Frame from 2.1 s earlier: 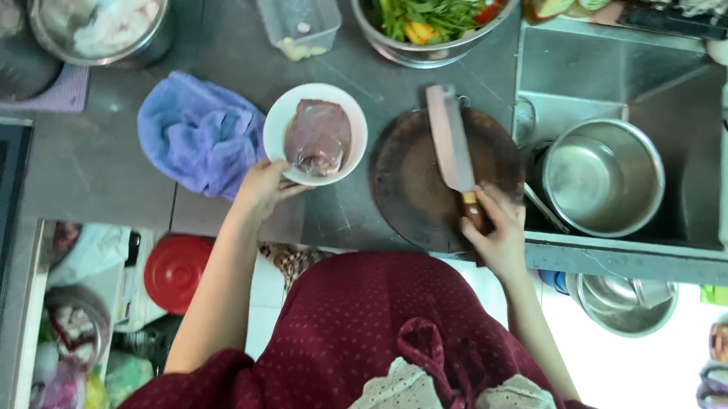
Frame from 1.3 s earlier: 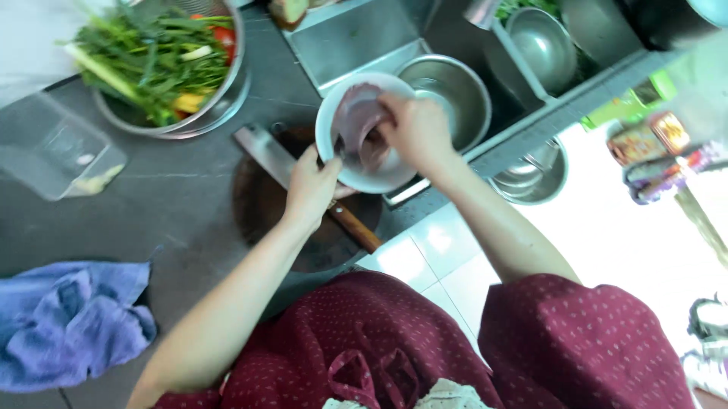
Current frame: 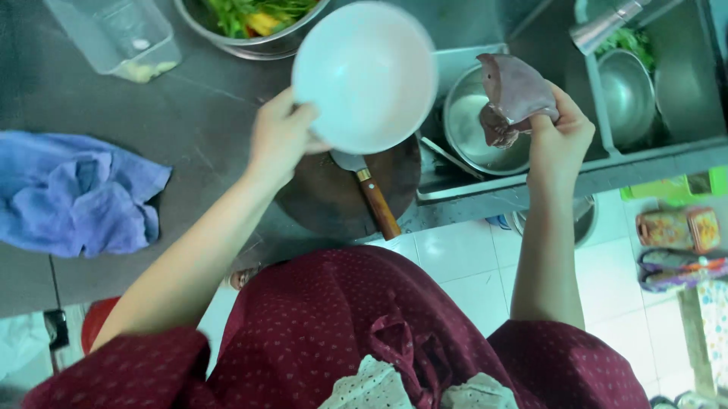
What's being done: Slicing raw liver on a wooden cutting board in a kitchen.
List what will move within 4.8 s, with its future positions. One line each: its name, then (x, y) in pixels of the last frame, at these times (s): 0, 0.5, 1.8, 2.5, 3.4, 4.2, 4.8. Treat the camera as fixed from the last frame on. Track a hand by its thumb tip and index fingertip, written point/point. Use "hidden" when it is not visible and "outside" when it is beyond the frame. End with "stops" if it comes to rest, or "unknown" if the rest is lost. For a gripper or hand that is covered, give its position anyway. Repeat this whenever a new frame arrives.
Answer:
white bowl: (364, 77) (157, 213) (166, 204) stops
kitchen knife with wooden handle: (357, 168) (357, 168) (429, 169) (372, 188) (339, 176) (373, 206) (384, 203)
large slab of raw liver: (514, 97) (261, 144) (317, 139) (330, 172) (338, 158) (334, 157) (310, 120)
left hand: (315, 107)/(323, 90) (144, 259)/(149, 248) (321, 155)/(317, 129) (305, 201)/(273, 182) (335, 196)/(331, 177) (320, 189)/(311, 179) (308, 115)/(295, 102)
right hand: (530, 106)/(535, 79) (295, 140)/(270, 118) (422, 227)/(432, 205) (398, 244)/(404, 217) (358, 219)/(372, 216) (387, 243)/(401, 239) (397, 250)/(400, 248)

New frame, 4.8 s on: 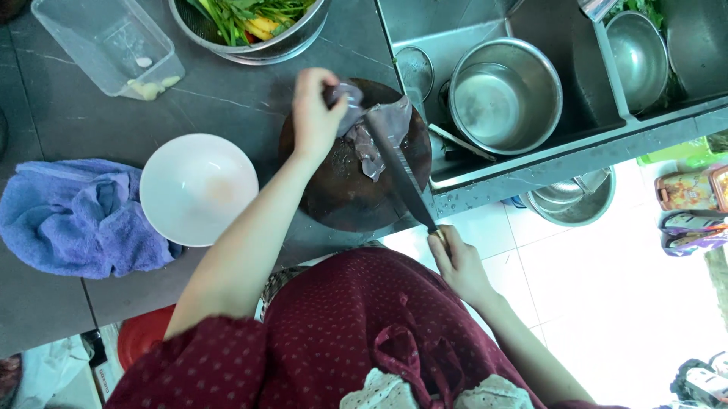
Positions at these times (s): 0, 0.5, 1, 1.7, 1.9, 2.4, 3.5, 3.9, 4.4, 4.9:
kitchen knife with wooden handle: (408, 191) (432, 173) (419, 171) (391, 196) (417, 215) (433, 182) (445, 167) (412, 171) (410, 182) (409, 197)
medium piece of raw liver: (382, 134) (391, 133) (381, 143) (384, 139) (384, 139) (384, 139) (371, 153) (343, 166) (367, 188) (370, 191)
left hand: (342, 98)/(330, 84) (372, 176)/(380, 153) (346, 167)/(340, 158) (352, 174)/(344, 168) (348, 169)/(343, 167) (225, 178)/(219, 172) (351, 140)/(356, 137) (337, 171)/(329, 154) (367, 224)/(363, 200) (364, 204)/(361, 187)
right hand: (429, 242)/(432, 240) (444, 232)/(445, 230) (434, 222)/(435, 221) (424, 240)/(429, 228) (445, 254)/(448, 237) (458, 235)/(453, 231) (457, 225)/(453, 217) (438, 231)/(435, 220) (440, 237)/(441, 219) (441, 244)/(439, 227)

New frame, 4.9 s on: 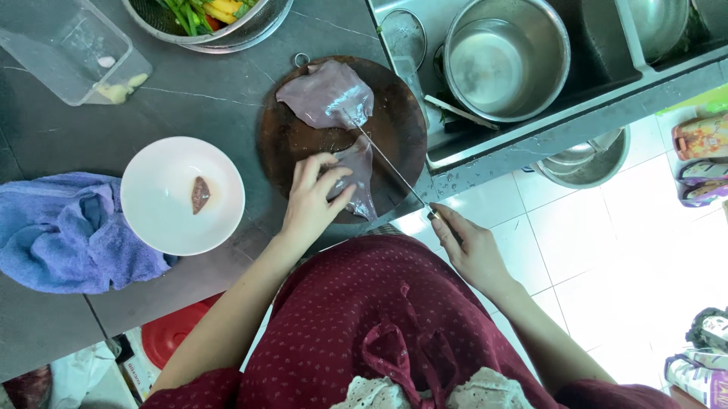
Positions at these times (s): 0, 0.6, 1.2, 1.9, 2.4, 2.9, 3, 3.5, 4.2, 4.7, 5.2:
kitchen knife with wooden handle: (400, 177) (389, 193) (390, 188) (364, 174) (381, 195) (348, 177) (378, 196) (389, 179) (388, 195) (399, 158) (409, 147)
medium piece of raw liver: (353, 177) (346, 187) (348, 193) (343, 189) (342, 188) (346, 192) (347, 193) (341, 196) (346, 203) (348, 190) (357, 178)
left hand: (353, 189)/(347, 172) (360, 193)/(351, 175) (359, 192)/(351, 178) (358, 194)/(351, 189) (355, 192)/(348, 180) (353, 193)/(347, 183) (353, 192)/(345, 184) (354, 196)/(345, 190) (344, 197)/(338, 184) (346, 194)/(329, 164) (374, 177)/(352, 155)
right hand: (436, 226)/(435, 206) (437, 229)/(439, 221) (426, 217)/(437, 210) (399, 211)/(414, 205) (428, 232)/(440, 224) (388, 213)/(403, 206) (422, 235)/(437, 229) (427, 214)/(432, 216) (435, 231)/(446, 217) (439, 207)/(444, 211) (443, 200)/(444, 207)

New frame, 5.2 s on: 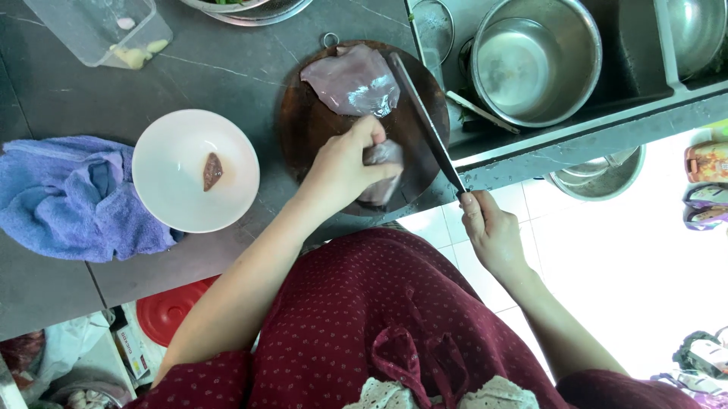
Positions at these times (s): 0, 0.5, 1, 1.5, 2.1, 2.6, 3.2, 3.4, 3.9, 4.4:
kitchen knife with wooden handle: (435, 142) (412, 158) (394, 183) (392, 179) (416, 162) (462, 138) (448, 142) (435, 130) (412, 148) (385, 173)
medium piece of raw liver: (381, 170) (351, 146) (361, 145) (349, 168) (342, 141) (335, 147) (333, 131) (333, 138) (341, 150) (351, 155)
triangular chunk of raw liver: hidden hidden hidden (370, 131) (370, 131) (388, 111) (431, 86) stops
left hand: (398, 171)/(377, 146) (325, 156)/(303, 141) (362, 174)/(360, 156) (355, 170)/(345, 162) (347, 142)/(334, 121) (378, 120)/(368, 107) (332, 142)/(315, 110) (328, 149)/(320, 121) (336, 172)/(309, 134) (359, 168)/(350, 144)
right hand: (465, 199)/(463, 207) (449, 214)/(449, 215) (433, 230)/(445, 224) (433, 225)/(446, 219) (454, 208)/(449, 225) (485, 195)/(462, 210) (475, 199)/(454, 216) (465, 193)/(446, 211) (448, 204)/(441, 213) (427, 219)/(434, 206)

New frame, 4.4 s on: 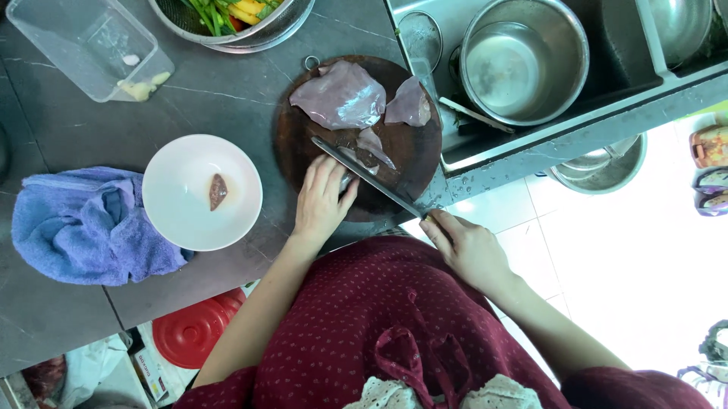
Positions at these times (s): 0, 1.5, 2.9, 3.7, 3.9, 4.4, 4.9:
kitchen knife with wooden handle: (381, 186) (387, 180) (359, 163) (386, 175) (415, 169) (375, 177) (411, 177)
medium piece of raw liver: (346, 172) (343, 172) (345, 174) (339, 176) (333, 179) (326, 178) (351, 177)
left hand: (356, 183)/(345, 161) (345, 176)/(341, 169) (351, 186)/(344, 159) (344, 187)/(333, 165) (339, 182)/(324, 165) (330, 179)/(315, 163) (357, 175)/(340, 155)
right hand: (425, 229)/(431, 215) (430, 220)/(442, 213) (393, 200)/(406, 192) (428, 216)/(439, 211) (453, 211)/(459, 215) (418, 214)/(426, 197) (451, 216)/(455, 229)

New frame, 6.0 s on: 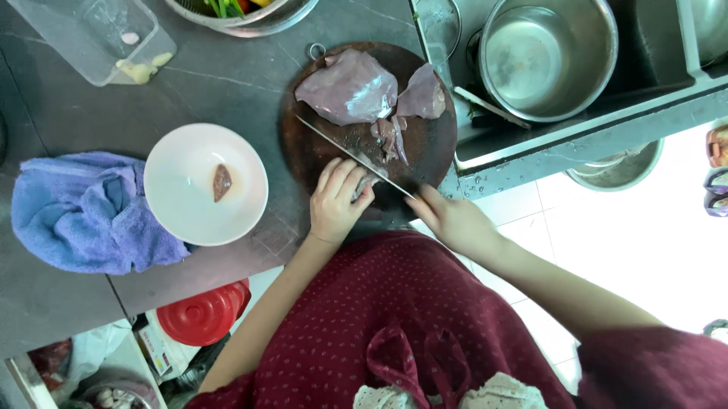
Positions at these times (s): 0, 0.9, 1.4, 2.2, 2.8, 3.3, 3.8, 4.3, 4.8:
kitchen knife with wooden handle: (367, 166) (363, 162) (396, 174) (377, 184) (373, 176) (367, 172) (405, 159) (381, 181) (416, 172)
left hand: (365, 184)/(363, 170) (364, 184)/(361, 174) (362, 185)/(357, 177) (362, 185)/(361, 174) (362, 184)/(358, 176) (362, 184)/(357, 178) (358, 184)/(351, 181) (356, 181)/(350, 177) (365, 192)/(342, 179)
right hand: (413, 208)/(423, 195) (402, 204)/(418, 196) (441, 210)/(450, 205) (416, 223)/(431, 213) (408, 211)/(420, 200) (406, 211)/(419, 203) (444, 202)/(455, 203) (423, 220)/(441, 214) (459, 205)/(466, 218)

